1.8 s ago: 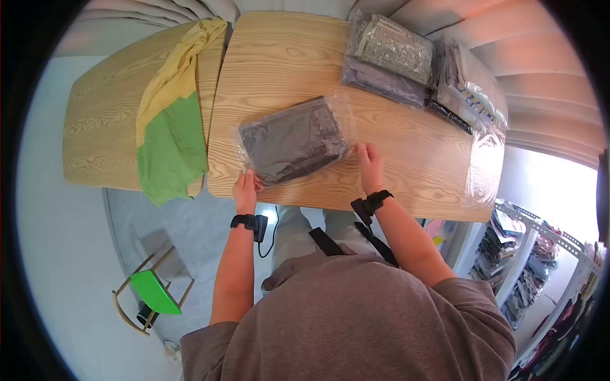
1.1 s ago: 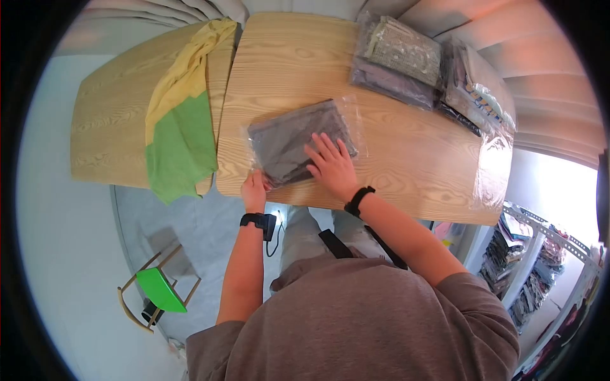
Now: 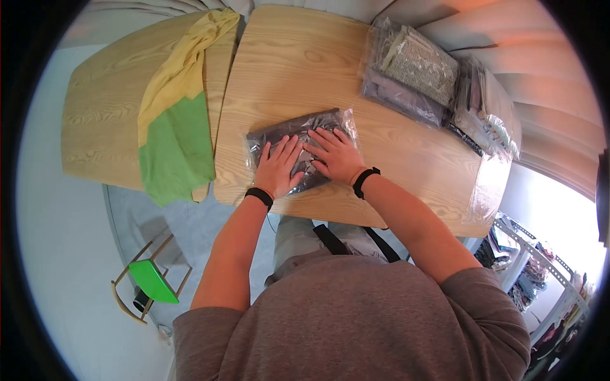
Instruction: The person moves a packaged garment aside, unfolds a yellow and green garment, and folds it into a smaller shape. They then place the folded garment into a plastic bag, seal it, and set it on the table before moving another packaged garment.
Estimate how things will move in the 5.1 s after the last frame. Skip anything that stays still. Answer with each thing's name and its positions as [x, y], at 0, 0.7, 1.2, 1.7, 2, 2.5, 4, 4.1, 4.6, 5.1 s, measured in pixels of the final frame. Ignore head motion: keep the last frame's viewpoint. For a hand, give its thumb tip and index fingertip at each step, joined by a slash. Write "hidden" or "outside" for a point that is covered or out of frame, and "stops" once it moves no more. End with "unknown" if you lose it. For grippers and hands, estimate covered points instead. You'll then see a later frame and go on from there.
dark brown garment in clear plastic bag: [299, 150] [299, 148] [301, 145] [302, 144] [302, 144] [299, 144] [317, 169] [317, 169] [315, 168] [310, 166]
left hand: [301, 173]/[300, 144] [303, 179]/[303, 155] [300, 175]/[298, 147] [299, 172]/[299, 145] [299, 173]/[298, 145] [292, 172]/[291, 147] [242, 144]/[238, 141] [241, 147]/[240, 146] [255, 142]/[256, 148] [248, 141]/[248, 148]
right hand: [316, 162]/[307, 145] [315, 160]/[309, 142] [319, 168]/[310, 150] [317, 164]/[309, 146] [318, 165]/[310, 146] [333, 169]/[323, 152] [387, 150]/[384, 149] [383, 149]/[379, 149] [363, 132]/[363, 137] [384, 132]/[376, 136]

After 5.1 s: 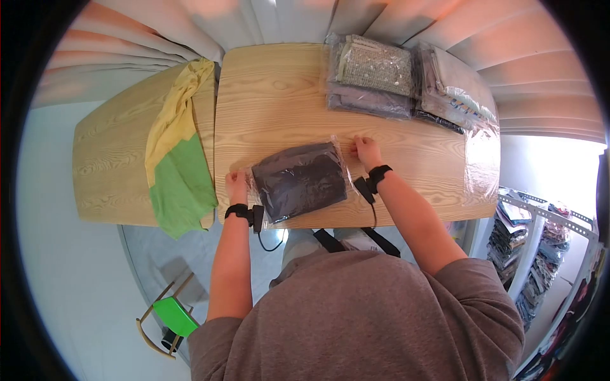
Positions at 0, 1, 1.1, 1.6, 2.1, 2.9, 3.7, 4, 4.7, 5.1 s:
dark brown garment in clear plastic bag: [298, 181] [326, 172] [328, 175] [376, 172] [384, 76] [384, 57] stops
yellow and green garment: [178, 147] [178, 147] [178, 147] [178, 147] [178, 147] [178, 147] [184, 153] [246, 159] [305, 163] [320, 184]
left hand: [240, 169]/[242, 175] [296, 191]/[293, 189] [299, 193]/[297, 190] [266, 157]/[272, 169] [282, 168]/[288, 177] [243, 191]/[240, 192] [219, 177]/[216, 173] [315, 192]/[316, 185] [260, 161]/[254, 150] [307, 210]/[308, 194]
right hand: [357, 135]/[351, 141] [363, 184]/[353, 181] [349, 183]/[340, 180] [390, 175]/[383, 171] [404, 89]/[396, 84] [388, 96]/[381, 96] [419, 154]/[415, 155] [401, 156]/[395, 157] [377, 184]/[372, 189] [311, 160]/[317, 157]

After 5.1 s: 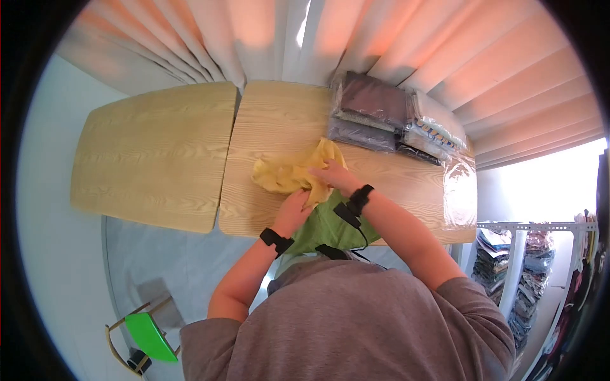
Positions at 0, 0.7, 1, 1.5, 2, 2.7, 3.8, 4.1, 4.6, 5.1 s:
yellow and green garment: [319, 195] [339, 190] [359, 179] [408, 156] [356, 199] [343, 206] [370, 196] [349, 177] [254, 56] [206, 120]
left hand: [310, 207]/[312, 195] [297, 228]/[295, 223] [262, 211]/[261, 202] [209, 160]/[213, 146] [266, 219]/[271, 213] [255, 205]/[250, 198] [211, 211]/[203, 210] [65, 220]/[59, 208] unknown
right hand: [317, 167]/[320, 168] [398, 141]/[400, 118] [502, 142]/[505, 119] [570, 154]/[570, 134] [466, 202]/[462, 196] [423, 219]/[425, 213] [445, 196]/[447, 190] [493, 155]/[487, 146] outside [302, 128]/[303, 116]

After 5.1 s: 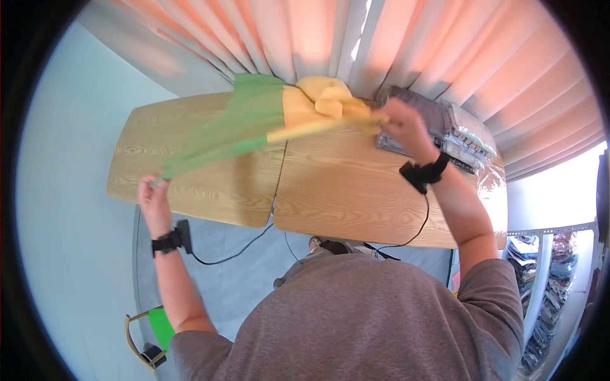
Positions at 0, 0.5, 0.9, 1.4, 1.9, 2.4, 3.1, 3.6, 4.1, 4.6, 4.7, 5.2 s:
yellow and green garment: [284, 114] [298, 161] [304, 168] [307, 167] [310, 171] [306, 169] [292, 156] [294, 158] [287, 141] [291, 155] [291, 155] [287, 135]
left hand: [162, 182]/[157, 180] [221, 234]/[218, 233] [226, 239]/[224, 237] [220, 237]/[217, 235] [219, 239]/[214, 236] [216, 244]/[213, 241] [232, 178]/[230, 179] [230, 181]/[230, 184] [197, 163]/[197, 164] [233, 116]/[234, 109] [235, 115]/[237, 105] [222, 118]/[226, 111]
right hand: [376, 124]/[376, 115] [347, 206]/[350, 204] [378, 171]/[381, 169] [407, 186]/[409, 185] [342, 233]/[337, 222] [353, 218]/[352, 218] [336, 164]/[339, 165] [336, 172]/[342, 170] [339, 138]/[343, 136] [318, 105]/[319, 100] [318, 105]/[318, 100] [322, 104]/[323, 100]

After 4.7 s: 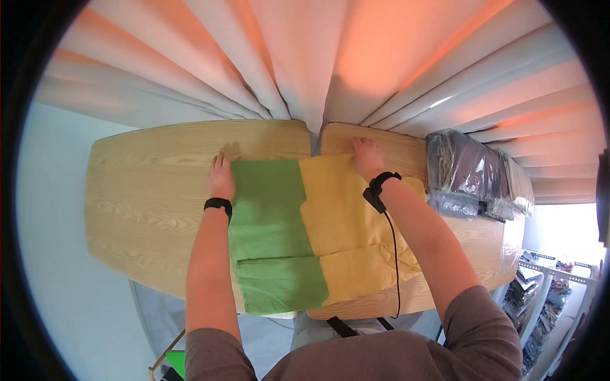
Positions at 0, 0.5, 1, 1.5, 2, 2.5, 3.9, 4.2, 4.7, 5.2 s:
yellow and green garment: [321, 234] [320, 224] [326, 240] [335, 238] [290, 250] [290, 256] [285, 256] [283, 260] [274, 259] [275, 259]
left hand: [226, 169]/[227, 154] [210, 193]/[214, 182] [245, 279]/[249, 271] [247, 259]/[232, 256] [201, 276]/[194, 275] [191, 274]/[184, 275] [291, 276]/[286, 263] [190, 241]/[186, 231] [164, 235]/[161, 233] [175, 231]/[171, 235]
right hand: [355, 155]/[353, 144] [370, 168]/[372, 162] [381, 246]/[375, 242] [402, 235]/[401, 226] [412, 268]/[409, 256] [388, 261]/[389, 252] [364, 220]/[360, 205] [369, 205]/[369, 195] [364, 208]/[369, 203] [364, 209]/[370, 204]

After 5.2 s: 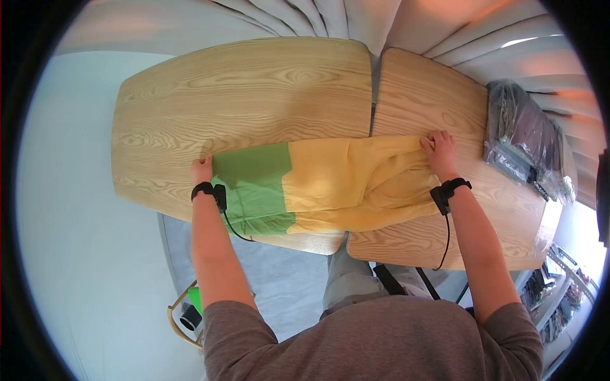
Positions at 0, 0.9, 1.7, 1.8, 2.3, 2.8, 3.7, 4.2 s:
yellow and green garment: [321, 185] [318, 184] [320, 186] [322, 187] [340, 197] [364, 185] [385, 190] [418, 176]
left hand: [209, 155]/[205, 160] [196, 163]/[192, 169] [229, 203]/[227, 202] [231, 208]/[230, 205] [266, 221]/[253, 191] [295, 222]/[288, 204] [343, 208]/[341, 189] [424, 207]/[426, 182]
right hand: [425, 141]/[431, 138] [432, 139]/[436, 135] [393, 205]/[388, 183] [394, 205]/[389, 185] [372, 221]/[371, 201] [356, 202]/[362, 190] [369, 219]/[367, 203] [401, 204]/[397, 195]

